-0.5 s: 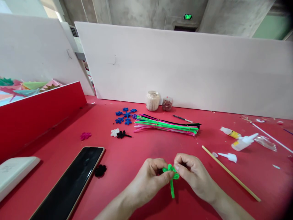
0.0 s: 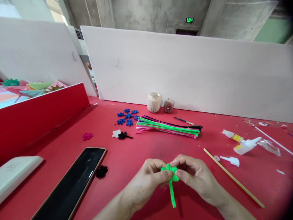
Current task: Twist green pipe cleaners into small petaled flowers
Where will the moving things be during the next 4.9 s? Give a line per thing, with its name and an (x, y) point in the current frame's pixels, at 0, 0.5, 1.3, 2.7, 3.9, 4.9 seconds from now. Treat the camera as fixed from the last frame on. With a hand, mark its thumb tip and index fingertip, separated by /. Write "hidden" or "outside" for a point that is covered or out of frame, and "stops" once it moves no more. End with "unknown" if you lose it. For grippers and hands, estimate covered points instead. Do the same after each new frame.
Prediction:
green pipe cleaner flower: (170, 176) (172, 185) (172, 185) (168, 168) (170, 165) (171, 168)
left hand: (173, 172)/(175, 178) (176, 182)/(176, 185) (176, 182)/(176, 186) (176, 169)/(172, 175) (167, 156)/(166, 170) (177, 172)/(174, 182)
right hand: (177, 172)/(172, 169) (179, 182)/(177, 180) (178, 180)/(176, 181) (174, 164)/(177, 174) (174, 164)/(175, 171) (175, 162)/(174, 170)

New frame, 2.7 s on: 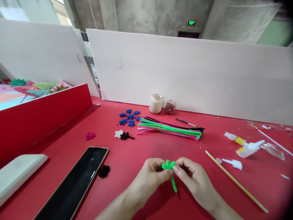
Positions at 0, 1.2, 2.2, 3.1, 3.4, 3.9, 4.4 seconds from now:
green pipe cleaner flower: (169, 169) (172, 166) (173, 169) (173, 164) (161, 155) (130, 150) (127, 148)
left hand: (178, 170)/(173, 176) (169, 157)/(168, 171) (179, 174)/(176, 183) (177, 169)/(175, 178) (161, 158)/(160, 170) (129, 154)/(127, 162) (126, 165)/(130, 163)
right hand: (176, 166)/(179, 176) (176, 165)/(176, 172) (176, 163)/(176, 171) (182, 154)/(174, 156) (185, 154)/(178, 153) (177, 161)/(174, 158) (176, 162)/(173, 159)

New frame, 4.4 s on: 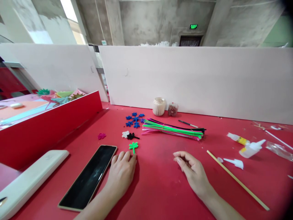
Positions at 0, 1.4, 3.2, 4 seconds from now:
green pipe cleaner: hidden hidden (205, 104) (143, 133)
left hand: (133, 161)/(136, 160) (164, 158)/(168, 161) (182, 127)/(183, 123) (149, 133)/(152, 134)
right hand: (177, 158)/(174, 156) (203, 137)/(200, 136) (286, 164)/(282, 161) (197, 205)/(189, 178)

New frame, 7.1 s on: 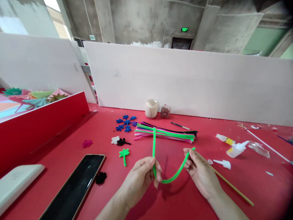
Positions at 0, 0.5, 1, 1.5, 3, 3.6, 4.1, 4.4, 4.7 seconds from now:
green pipe cleaner: (167, 182) (182, 191) (182, 190) (183, 215) (168, 166) (183, 159) (176, 151) (176, 150) (174, 150)
left hand: (156, 159)/(161, 171) (174, 182)/(182, 207) (179, 191)/(187, 216) (172, 178)/(171, 191) (149, 157)/(150, 165) (167, 172)/(166, 184) (171, 174)/(174, 185) (171, 173)/(174, 187) (173, 173)/(176, 188)
right hand: (191, 151)/(186, 149) (183, 159)/(179, 160) (182, 162)/(177, 162) (173, 189)/(181, 198) (179, 170)/(179, 174) (201, 148)/(199, 149) (171, 165)/(171, 176) (173, 166)/(174, 179) (172, 167)/(173, 180)

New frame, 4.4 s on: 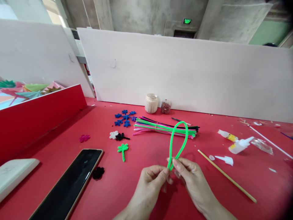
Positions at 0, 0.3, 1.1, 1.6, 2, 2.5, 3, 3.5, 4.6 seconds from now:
green pipe cleaner: (177, 145) (175, 146) (182, 152) (182, 151) (182, 150) (174, 144) (182, 152) stops
left hand: (171, 169)/(174, 183) (174, 169)/(177, 184) (177, 174)/(175, 188) (175, 174)/(174, 188) (175, 177)/(173, 191) (170, 171)/(170, 183) (174, 180)/(175, 189) (175, 181)/(176, 191) (175, 180)/(178, 194)
right hand: (173, 161)/(174, 174) (173, 163)/(174, 176) (191, 139)/(189, 137) (195, 128)/(195, 128) (190, 120)/(194, 126) (191, 119)/(183, 122) (193, 123)/(185, 123) (193, 124)/(188, 126) (190, 122)/(189, 126)

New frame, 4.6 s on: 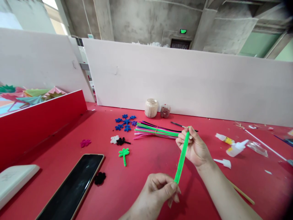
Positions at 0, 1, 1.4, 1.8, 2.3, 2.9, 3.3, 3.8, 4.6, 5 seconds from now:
green pipe cleaner: (182, 157) (182, 184) (165, 187) (168, 168) (164, 188) (169, 169) (166, 165) (167, 174) (156, 184) (145, 181)
left hand: (177, 182)/(180, 196) (171, 160)/(175, 169) (174, 162)/(178, 171) (170, 167)/(170, 178) (173, 167)/(174, 183) (170, 169)/(168, 181) (168, 166)/(167, 177) (168, 174)/(168, 183) (163, 183)/(168, 194) (167, 187)/(173, 190)
right hand: (190, 126)/(188, 130) (185, 146)/(182, 149) (173, 153)/(170, 156) (175, 158)/(171, 158) (171, 161)/(172, 169) (171, 161)/(171, 169) (174, 165)/(167, 160) (175, 172)/(165, 169) (174, 179)/(177, 189) (177, 176)/(180, 178)

